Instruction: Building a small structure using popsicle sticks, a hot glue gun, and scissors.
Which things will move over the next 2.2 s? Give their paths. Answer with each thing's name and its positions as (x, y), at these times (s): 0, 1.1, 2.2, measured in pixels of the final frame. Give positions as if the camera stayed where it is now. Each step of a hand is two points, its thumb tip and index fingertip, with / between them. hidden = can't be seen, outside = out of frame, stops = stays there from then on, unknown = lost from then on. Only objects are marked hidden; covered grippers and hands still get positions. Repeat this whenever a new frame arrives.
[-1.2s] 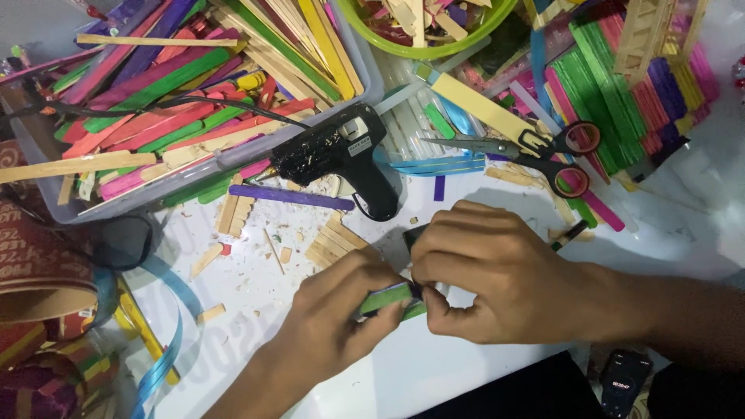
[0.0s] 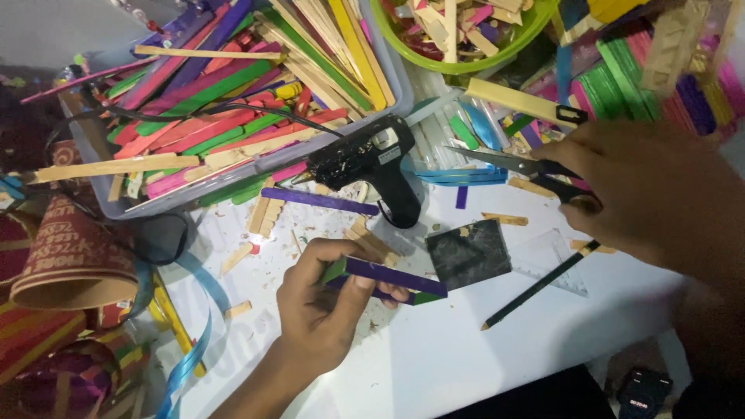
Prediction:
green and purple popsicle stick structure: (384, 280) (383, 283) (380, 299)
black-handled scissors: (530, 171) (494, 252) (436, 299)
left hand: (364, 274)/(371, 264) (354, 280)/(359, 270) (363, 319)/(373, 288)
right hand: (572, 199)/(544, 146) (572, 306)/(521, 214) (493, 314)/(458, 267)

